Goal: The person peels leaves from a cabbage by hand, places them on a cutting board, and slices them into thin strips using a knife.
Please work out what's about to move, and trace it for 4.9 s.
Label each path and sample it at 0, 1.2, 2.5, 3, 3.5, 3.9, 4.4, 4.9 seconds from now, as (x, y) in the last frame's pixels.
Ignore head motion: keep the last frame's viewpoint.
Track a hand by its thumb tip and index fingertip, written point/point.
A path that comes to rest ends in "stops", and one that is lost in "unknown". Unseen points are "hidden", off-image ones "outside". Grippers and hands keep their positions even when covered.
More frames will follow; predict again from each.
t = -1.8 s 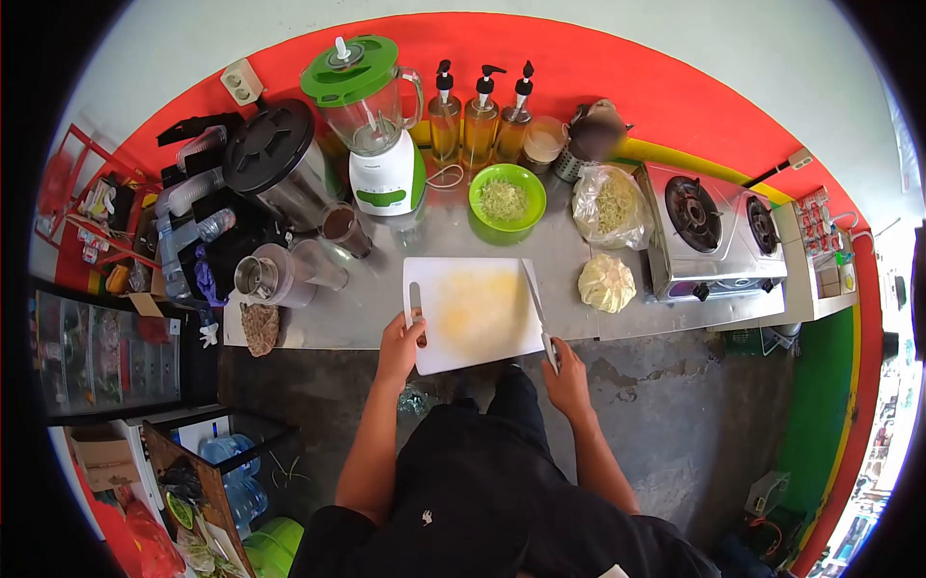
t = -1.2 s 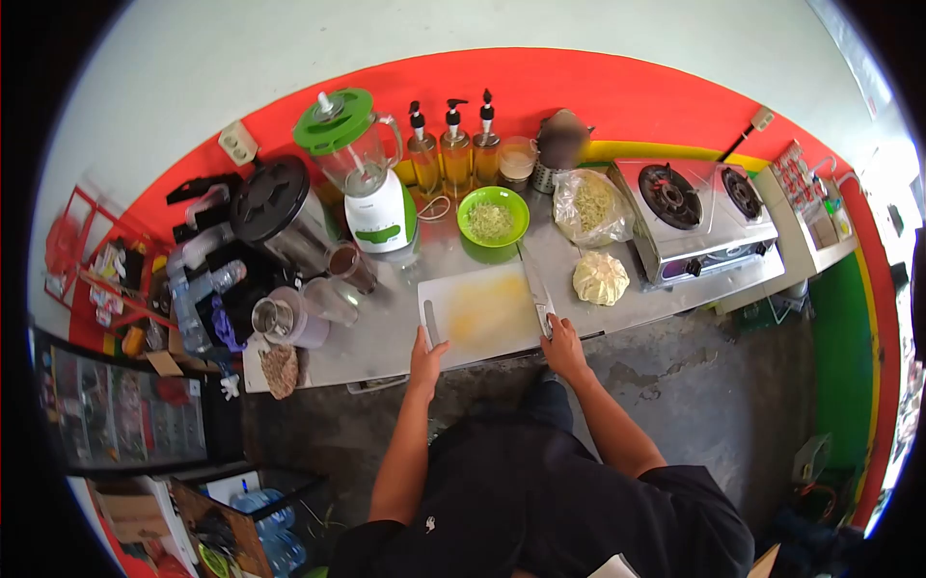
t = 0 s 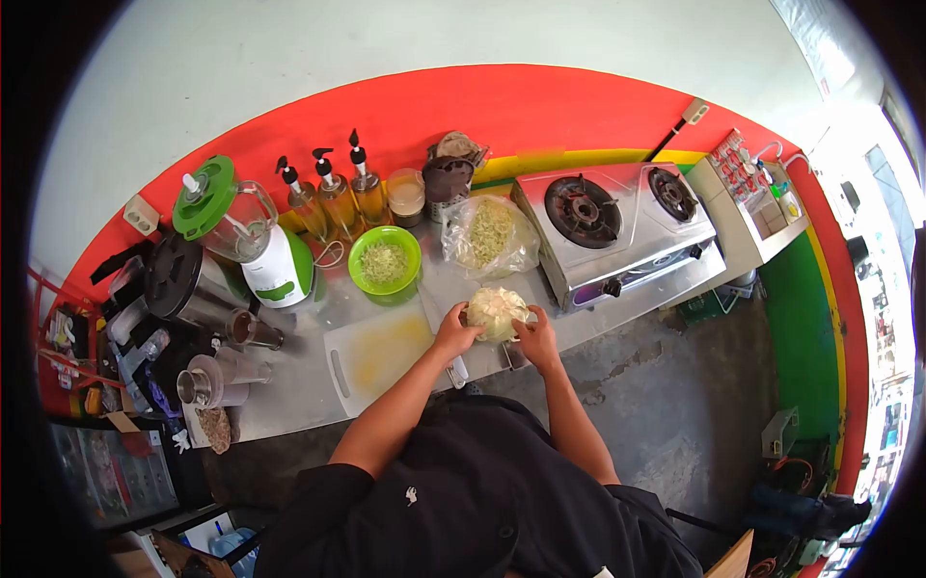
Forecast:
head of cabbage: (496, 314) (390, 337) (390, 332) (401, 337) (399, 351) (392, 358) (377, 368) (367, 387)
left hand: (485, 325)/(474, 301) (390, 364)/(374, 334) (410, 341)/(400, 326) (410, 345)/(410, 320) (404, 353)/(389, 322) (399, 349)/(383, 322) (366, 364)/(351, 348) (352, 392)/(341, 375)
right hand: (513, 320)/(528, 302) (400, 327)/(403, 334) (432, 363)/(429, 330) (430, 362)/(431, 336) (418, 338)/(422, 325) (404, 328)/(404, 322) (382, 358)/(384, 334) (377, 390)/(382, 359)

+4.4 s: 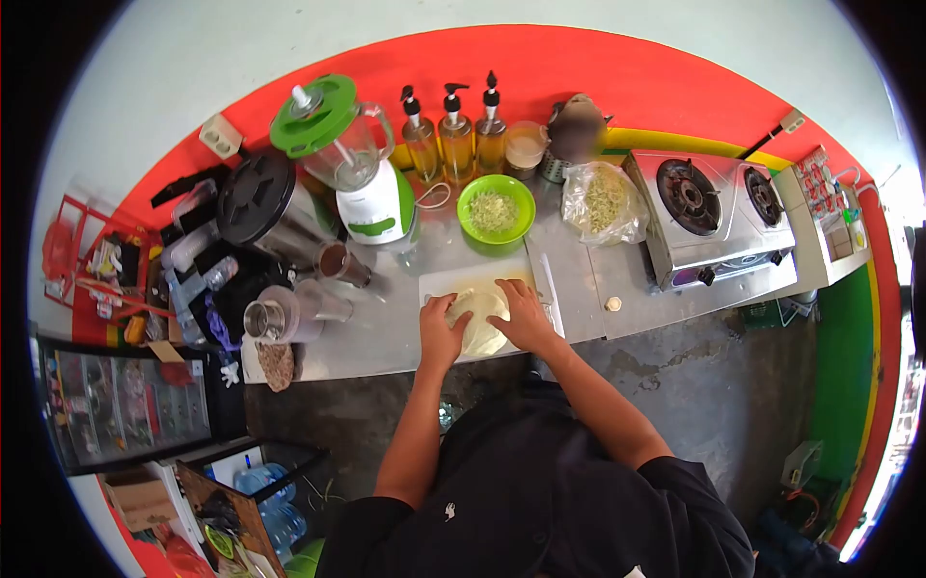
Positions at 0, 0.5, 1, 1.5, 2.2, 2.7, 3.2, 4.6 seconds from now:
head of cabbage: (480, 318) (465, 337) (457, 342) (458, 345) (469, 338) (472, 339) (468, 343) (464, 328)
left hand: (470, 313)/(456, 294) (451, 341)/(442, 321) (449, 342)/(443, 328) (450, 342)/(439, 326) (460, 323)/(458, 308) (460, 332)/(463, 325) (459, 350)/(465, 324) (448, 354)/(447, 351)
right hand: (491, 308)/(496, 284) (478, 341)/(489, 309) (464, 349)/(471, 315) (467, 343)/(474, 316) (475, 333)/(481, 316) (483, 340)/(496, 320) (480, 355)/(481, 336) (471, 348)/(470, 300)

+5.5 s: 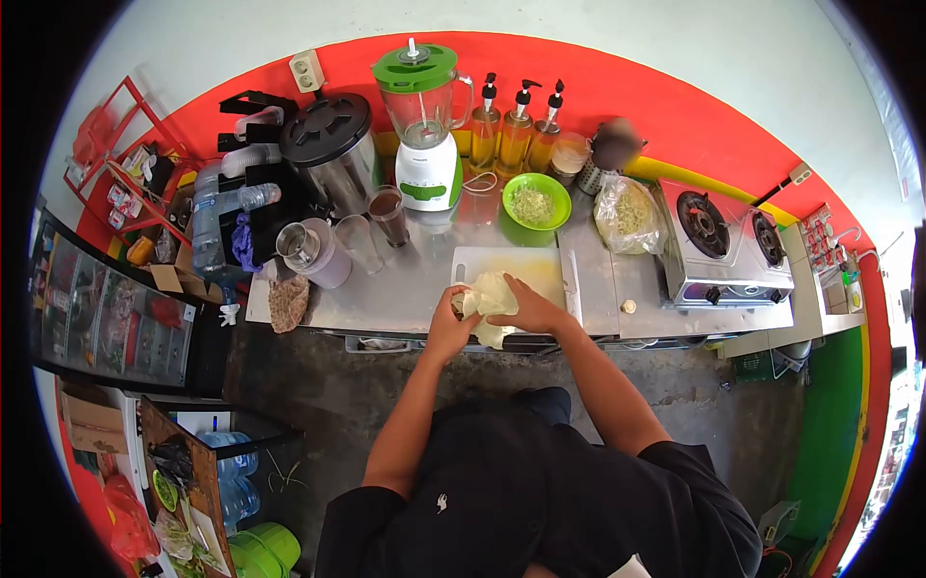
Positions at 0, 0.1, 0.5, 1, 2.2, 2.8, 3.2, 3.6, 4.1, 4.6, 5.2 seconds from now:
head of cabbage: (495, 295) (495, 294) (496, 295) (493, 294) (488, 302) (482, 303) (493, 299) (508, 301) (506, 302) (497, 290) (599, 278)
large pale cabbage leaf: (480, 314) (480, 316) (470, 310) (465, 313) (444, 320) (440, 307) (461, 294) (486, 281) (483, 284) (478, 277) (541, 275)
left hand: (479, 310)/(468, 286) (479, 313)/(467, 286) (468, 309)/(446, 274) (452, 315)/(461, 296) (437, 311)/(437, 311) (442, 311)/(437, 287) (460, 303)/(443, 284) (491, 296)/(477, 272) (490, 291)/(479, 279) (489, 279)/(473, 267) (552, 281)/(534, 260)
right hand: (494, 306)/(506, 272) (492, 304)/(509, 271) (492, 305)/(508, 271) (489, 296)/(511, 276) (465, 295)/(480, 262) (459, 324)/(467, 275) (466, 314)/(476, 272) (497, 297)/(505, 266) (498, 285)/(501, 266) (500, 256)/(507, 262) (618, 263)/(606, 248)

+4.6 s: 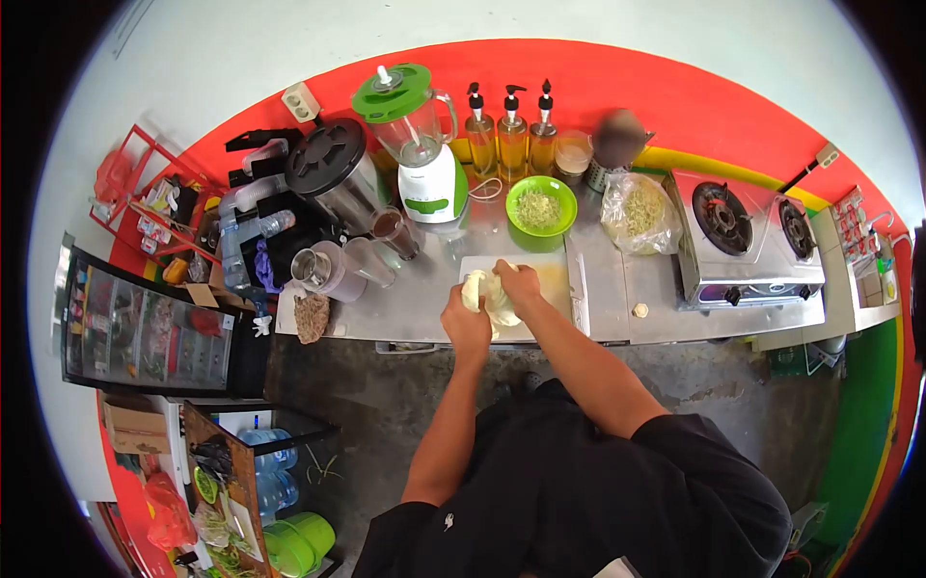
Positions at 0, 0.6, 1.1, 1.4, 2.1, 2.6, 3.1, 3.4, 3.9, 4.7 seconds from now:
kitchen knife: (577, 288) (577, 288) (577, 288) (577, 288) (574, 281) (567, 284) (542, 290) (541, 289) (534, 288) (534, 295)
head of cabbage: (502, 299) (605, 285) (630, 283) (629, 293) stops
large pale cabbage leaf: (473, 293) (538, 287) (594, 288) (565, 280) (519, 262) (507, 263) (517, 272) stops
left hand: (484, 294)/(468, 283) (549, 292)/(533, 271) (602, 294)/(594, 269) (572, 291)/(555, 257) (522, 286)/(515, 251) (523, 286)/(524, 279) (524, 294)/(529, 291) stops
right hand: (501, 267)/(511, 271) (620, 271)/(609, 253) (650, 274)/(646, 261) (645, 283)/(654, 275) (568, 309)/(582, 295) (578, 319)/(581, 306) (559, 318)/(567, 315) (556, 319)/(567, 320) (551, 315)/(564, 316) (546, 313)/(558, 313)

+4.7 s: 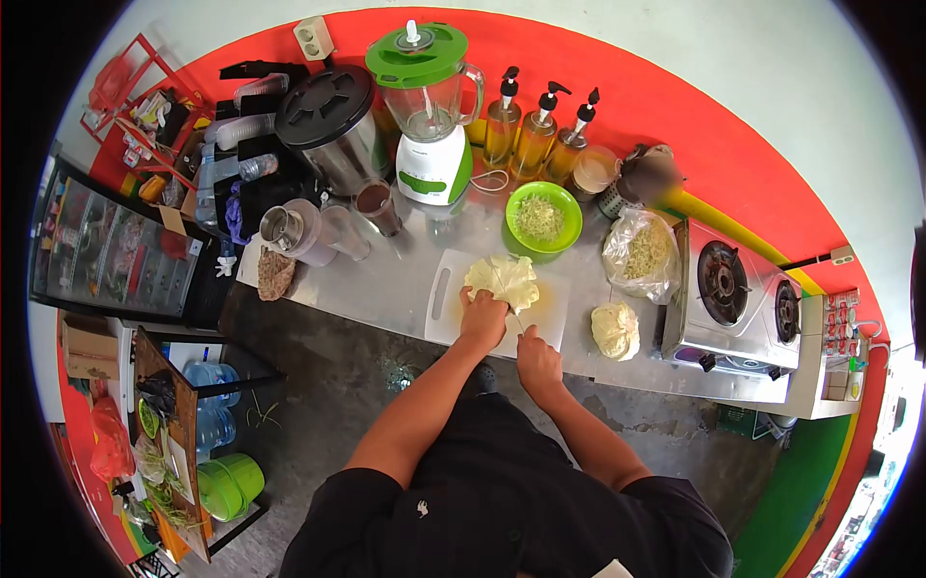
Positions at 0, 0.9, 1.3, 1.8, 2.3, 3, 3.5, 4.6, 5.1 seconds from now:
kitchen knife: (512, 311) (513, 316) (515, 305) (517, 319) (509, 295) (507, 286) (590, 310) (539, 312) (514, 299)
large pale cabbage leaf: (501, 283) (498, 286) (500, 284) (494, 281) (491, 283) (466, 284) (461, 285) (477, 308) (472, 293)
pale cabbage leaf piece: hidden hidden hidden hidden hidden (519, 273) (520, 271) (577, 296) (577, 296)
left hand: (499, 309)/(506, 309) (500, 319)/(507, 313) (505, 308)/(504, 294) (507, 310)/(506, 302) (507, 310)/(505, 296) (487, 317)/(489, 299) (520, 291)/(522, 268) (474, 291)/(486, 285) (471, 295)/(465, 282)
right hand: (519, 334)/(532, 337) (516, 330)/(528, 331) (520, 336)/(532, 336) (525, 338)/(533, 333) (534, 329)/(538, 323) (516, 312)/(519, 302) (566, 343)/(578, 333) (535, 349)/(545, 340) (521, 335)/(532, 321)

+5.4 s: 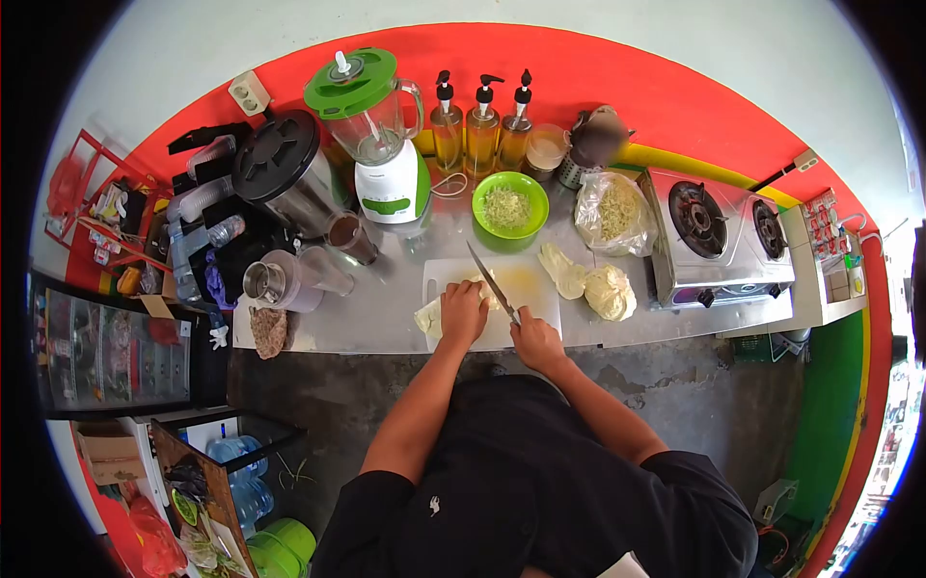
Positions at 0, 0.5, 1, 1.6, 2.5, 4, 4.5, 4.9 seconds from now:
kitchen knife: (493, 286) (492, 295) (489, 295) (488, 295) (492, 303) (484, 300) (481, 307) (489, 308)
right hand: (513, 323)/(524, 313) (505, 330)/(515, 327) (509, 340)/(515, 324) (496, 315)/(504, 310) (505, 335)/(513, 324) (494, 334)/(499, 328) (492, 333)/(498, 323) (501, 353)/(508, 344)

